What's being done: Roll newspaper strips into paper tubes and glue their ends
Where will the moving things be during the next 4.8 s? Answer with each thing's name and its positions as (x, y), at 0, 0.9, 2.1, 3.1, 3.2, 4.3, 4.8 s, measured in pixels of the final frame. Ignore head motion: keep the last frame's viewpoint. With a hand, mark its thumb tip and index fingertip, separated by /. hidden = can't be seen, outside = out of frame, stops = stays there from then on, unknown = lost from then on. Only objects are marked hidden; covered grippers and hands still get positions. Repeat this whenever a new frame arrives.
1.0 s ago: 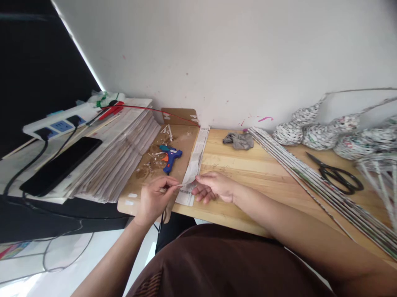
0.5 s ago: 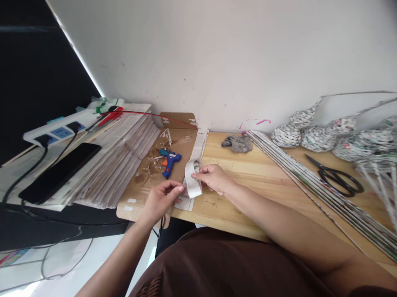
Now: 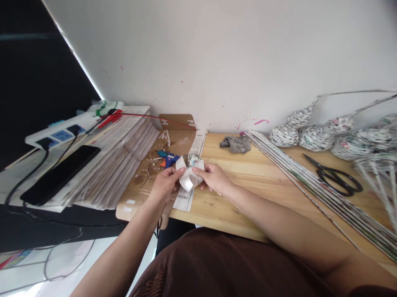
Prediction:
long newspaper strip: (189, 176) (205, 176) (196, 167) (197, 196) (197, 196) (196, 203) (208, 217)
left hand: (185, 168)/(179, 176) (187, 181)/(189, 175) (198, 185)/(197, 181) (203, 242)/(209, 225) (201, 246)/(209, 232) (184, 182)/(174, 181) (210, 203)/(201, 196)
right hand: (191, 169)/(196, 175) (194, 168)/(200, 175) (198, 171)/(197, 171) (204, 158)/(203, 160) (203, 160)/(201, 161) (199, 187)/(189, 189) (200, 185)/(192, 184)

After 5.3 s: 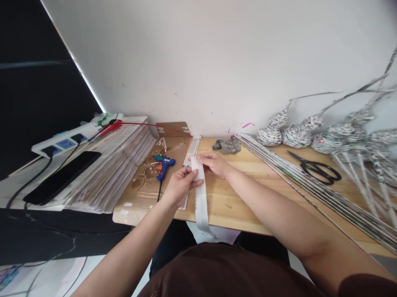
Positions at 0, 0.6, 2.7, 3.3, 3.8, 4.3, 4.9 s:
long newspaper strip: (201, 198) (210, 191) (207, 192) (209, 190) (212, 190) (212, 188) (215, 193)
left hand: (200, 170)/(198, 172) (213, 148)/(215, 149) (215, 154)/(222, 161) (215, 154)/(222, 161) (216, 155)/(223, 160) (220, 146)/(222, 150) (222, 154)/(223, 157)
right hand: (195, 156)/(190, 161) (221, 141)/(219, 139) unknown

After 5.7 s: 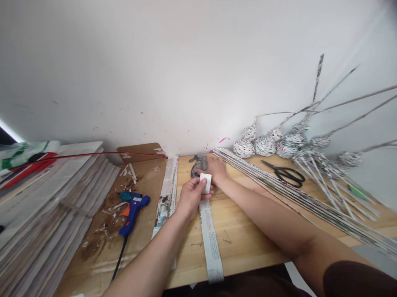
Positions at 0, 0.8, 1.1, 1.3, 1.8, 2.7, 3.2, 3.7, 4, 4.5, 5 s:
left hand: (209, 179)/(209, 181) (208, 177)/(209, 180) (210, 179)/(212, 183) (211, 180)/(212, 184) (215, 183)/(213, 185) (216, 185)/(215, 186) (218, 186)/(216, 187) (217, 185)/(216, 185) (217, 186)/(216, 185) (218, 187)/(216, 186) (217, 187)/(216, 189)
right hand: (201, 166)/(206, 162) (212, 177)/(209, 183) (217, 175)/(214, 186) (215, 180)/(213, 187) (216, 183)/(210, 187) (215, 179)/(213, 184) (217, 175)/(218, 182) (215, 181)/(211, 183) (216, 180)/(214, 185) (214, 179)/(216, 183) (217, 173)/(216, 182)

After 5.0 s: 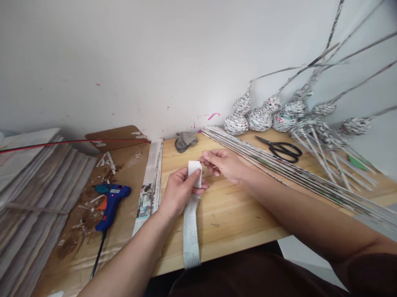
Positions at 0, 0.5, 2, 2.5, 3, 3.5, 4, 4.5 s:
left hand: (202, 170)/(202, 172) (202, 171)/(204, 171) (205, 173)/(205, 175) (207, 178)/(206, 177) unknown
right hand: (201, 155)/(201, 164) (199, 163)/(200, 170) (199, 166)/(197, 169) (196, 164)/(203, 168) (194, 166)/(206, 171) (197, 167)/(197, 172) stops

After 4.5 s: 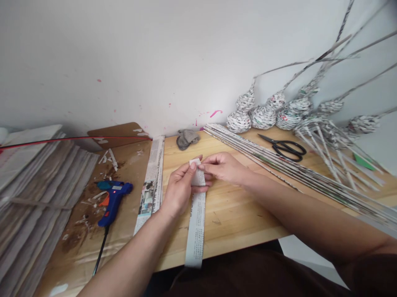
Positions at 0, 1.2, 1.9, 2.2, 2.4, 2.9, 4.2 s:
left hand: (198, 164)/(200, 157) (197, 164)/(199, 157) (199, 165)/(200, 157) (199, 164)/(202, 159) (206, 169)/(207, 163) (206, 169)/(207, 172) (207, 172)/(208, 171)
right hand: (198, 166)/(198, 172) (199, 166)/(201, 174) (197, 166)/(203, 171) (197, 165)/(205, 170) (199, 163)/(207, 165) (201, 163)/(202, 167) (200, 162)/(202, 166)

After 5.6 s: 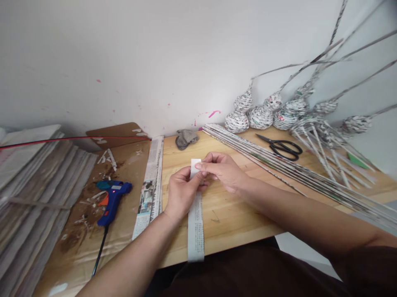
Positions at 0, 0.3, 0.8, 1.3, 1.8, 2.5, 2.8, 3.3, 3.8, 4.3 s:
left hand: (208, 171)/(206, 170) (206, 170)/(207, 172) (208, 173)/(209, 179) (207, 173)/(211, 173) (209, 175)/(212, 172) (210, 173)/(213, 175) (211, 175)/(210, 175) (210, 175)/(213, 174) (213, 177)/(214, 177) (215, 180)/(211, 175)
right hand: (197, 165)/(207, 166) (198, 164)/(198, 170) (196, 166)/(202, 169) (197, 166)/(199, 168) (196, 168)/(201, 169) (197, 168)/(197, 169) (196, 168)/(198, 169) (196, 171)/(202, 169) (196, 173)/(201, 171) (197, 169)/(203, 167)

